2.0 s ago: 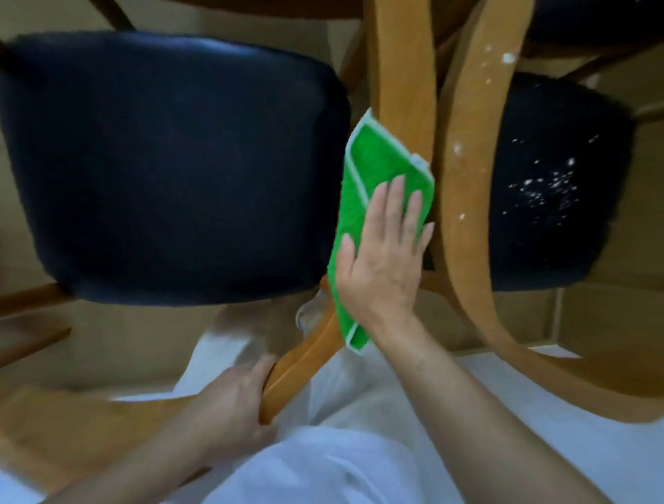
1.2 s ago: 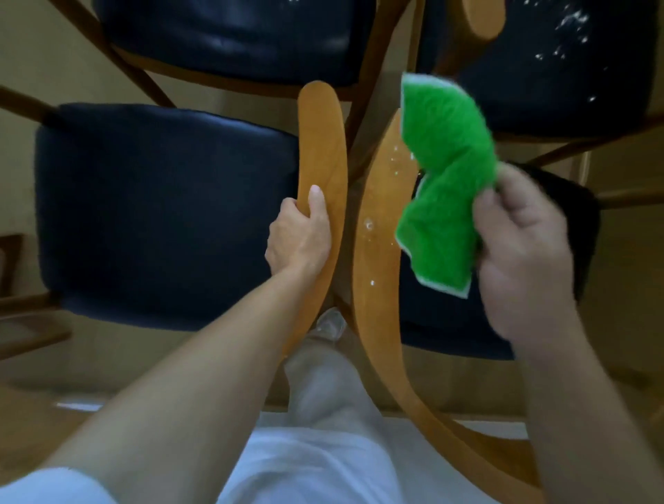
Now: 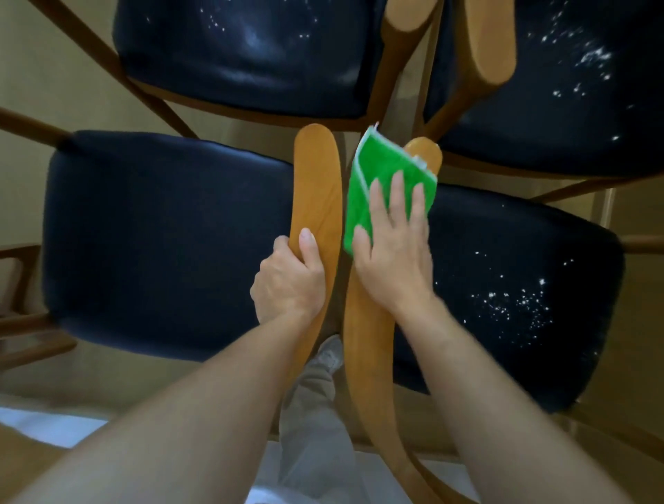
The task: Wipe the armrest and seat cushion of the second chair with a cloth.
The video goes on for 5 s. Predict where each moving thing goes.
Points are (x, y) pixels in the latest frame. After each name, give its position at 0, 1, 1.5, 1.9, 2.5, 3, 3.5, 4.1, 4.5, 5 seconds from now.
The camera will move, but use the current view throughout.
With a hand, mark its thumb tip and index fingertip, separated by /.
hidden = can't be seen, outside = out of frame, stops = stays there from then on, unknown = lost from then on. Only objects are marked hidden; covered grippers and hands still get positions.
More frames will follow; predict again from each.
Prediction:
green cloth with white trim: (388, 187) (427, 151) (381, 368) (377, 264) (371, 346) (381, 364) (383, 343) (385, 281) (411, 278) (416, 246)
left hand: (302, 228)/(300, 252) (304, 228)/(302, 255) (302, 227)/(297, 247) (302, 225)/(288, 238) (303, 225)/(300, 247) (302, 225)/(297, 246) (303, 225)/(296, 249) (305, 226)/(300, 252) (406, 199)/(405, 146) (418, 185)/(413, 138)
right hand: (361, 227)/(382, 182) (430, 144)/(425, 145) (371, 385)/(379, 357) (340, 303)/(358, 267) (344, 385)/(364, 349) (370, 386)/(388, 352) (378, 355)/(373, 338) (377, 287)/(378, 274) (419, 266)/(407, 288) (390, 265)/(407, 234)

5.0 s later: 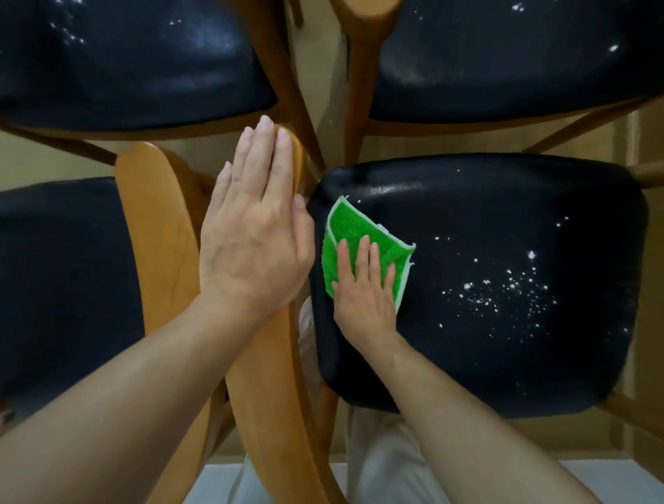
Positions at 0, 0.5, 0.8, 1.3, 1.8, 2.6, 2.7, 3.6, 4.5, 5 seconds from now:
green cloth with white trim: (365, 251) (441, 188) (360, 290) (390, 191) (511, 172) (416, 240) (462, 186) (563, 231) (560, 248) (530, 320)
left hand: (296, 194)/(272, 129) (293, 192)/(267, 130) (296, 192)/(267, 129) (297, 192)/(268, 126) (296, 191)/(267, 129) (301, 197)/(272, 134) (301, 196)/(271, 131) (410, 200)/(423, 137) (456, 264)/(374, 202) (457, 266)/(374, 201)
right hand: (338, 280)/(349, 239) (400, 195)/(418, 164) (327, 328)/(323, 287) (341, 197)/(353, 163) (477, 163)/(491, 146) (390, 268)/(385, 231) (426, 208)/(435, 172) (519, 238)/(547, 213) (510, 262)/(542, 235) (493, 326)/(512, 297)

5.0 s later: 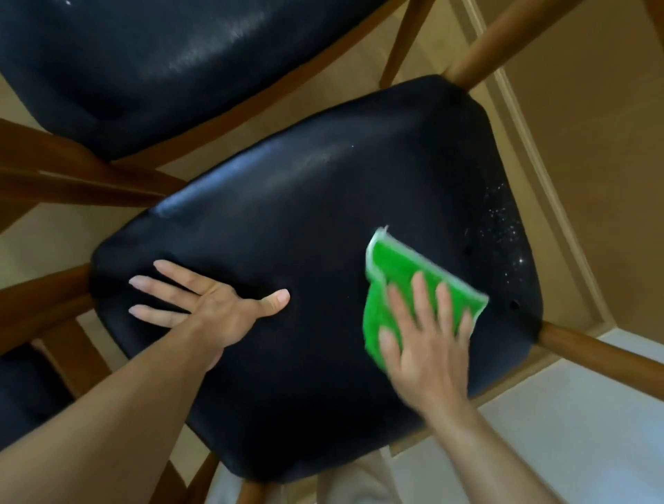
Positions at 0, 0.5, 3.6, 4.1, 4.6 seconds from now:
green cloth with white trim: (417, 301) (388, 291) (335, 375) (457, 343) (268, 398)
right hand: (382, 328)/(390, 282) (347, 333)/(366, 283) (281, 382)/(332, 356) (440, 327)/(479, 320) (207, 435)/(250, 382)

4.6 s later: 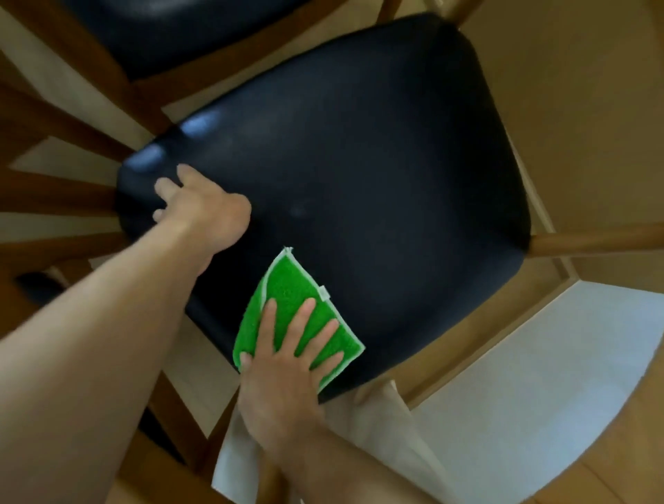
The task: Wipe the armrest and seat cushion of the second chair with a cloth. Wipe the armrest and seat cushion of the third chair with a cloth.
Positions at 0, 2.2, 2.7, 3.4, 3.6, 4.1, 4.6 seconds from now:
green cloth with white trim: (295, 317) (303, 437) hidden outside outside (660, 422) outside
left hand: (231, 200)/(172, 165) (238, 412)/(245, 421) unknown
right hand: (239, 355)/(277, 303) (309, 409)/(283, 437) unknown

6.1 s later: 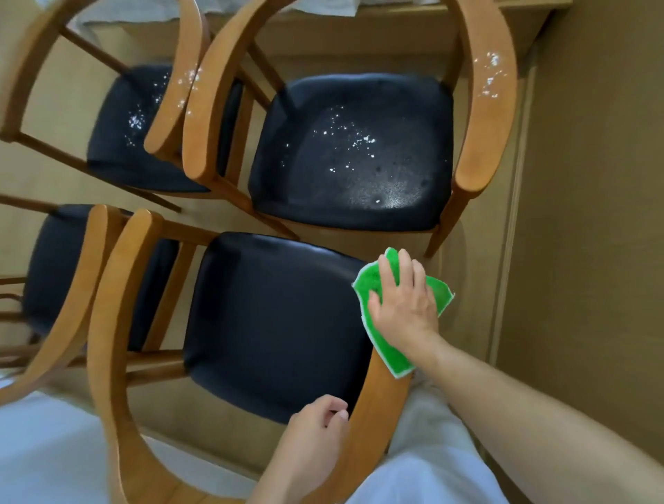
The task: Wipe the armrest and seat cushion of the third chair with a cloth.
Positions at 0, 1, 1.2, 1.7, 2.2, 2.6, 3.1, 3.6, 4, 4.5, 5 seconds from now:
green cloth with white trim: (397, 304) (393, 296) (387, 345) (394, 364) (399, 407) (380, 362) (397, 347) (380, 304) (375, 287) (364, 202) (375, 200)
left hand: (342, 405)/(351, 406) (316, 449)/(324, 456) (323, 448)/(333, 455) (304, 452)/(314, 452) (344, 425)/(344, 396) (381, 370)/(360, 353) (370, 319)/(373, 307) (375, 293)/(369, 279) (369, 264)/(366, 268) (364, 193)/(356, 194) (369, 204)/(364, 205)
right hand: (376, 296)/(389, 264) (371, 295)/(381, 261) (358, 385)/(363, 355) (374, 354)/(377, 318) (399, 381)/(377, 362) (388, 352)/(357, 326) (408, 269)/(399, 268) (383, 265)/(399, 270) (361, 221)/(362, 228) (373, 214)/(368, 199) (381, 206)/(383, 198)

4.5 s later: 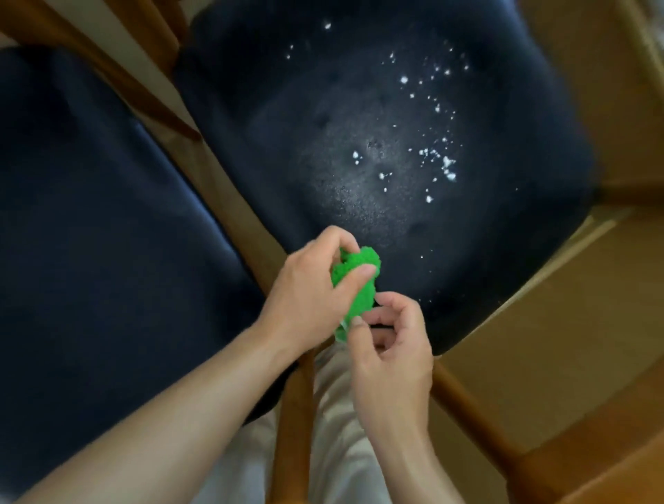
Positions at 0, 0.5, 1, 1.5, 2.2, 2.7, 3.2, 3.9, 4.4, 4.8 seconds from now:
green cloth with white trim: (356, 286) (373, 276) (392, 286) (403, 253) (413, 218) (395, 208) (475, 89) (459, 72) (389, 201) (427, 32)
left hand: (370, 270)/(358, 257) (359, 276)/(351, 270) (374, 256)/(372, 257) (338, 176)/(338, 168) (315, 130)/(268, 61) (321, 158)/(252, 64) (323, 148)/(252, 53) (322, 152)/(256, 59) (324, 151)/(256, 54) (322, 153)/(256, 61)
right hand: (350, 318)/(367, 297) (372, 292)/(385, 279) (437, 284)/(413, 315) (495, 269)/(506, 261) (370, 179)/(419, 154) (333, 203)/(372, 162) (433, 65)/(470, 30) (415, 45)/(457, 10) (350, 246)/(338, 198) (372, 5)/outside

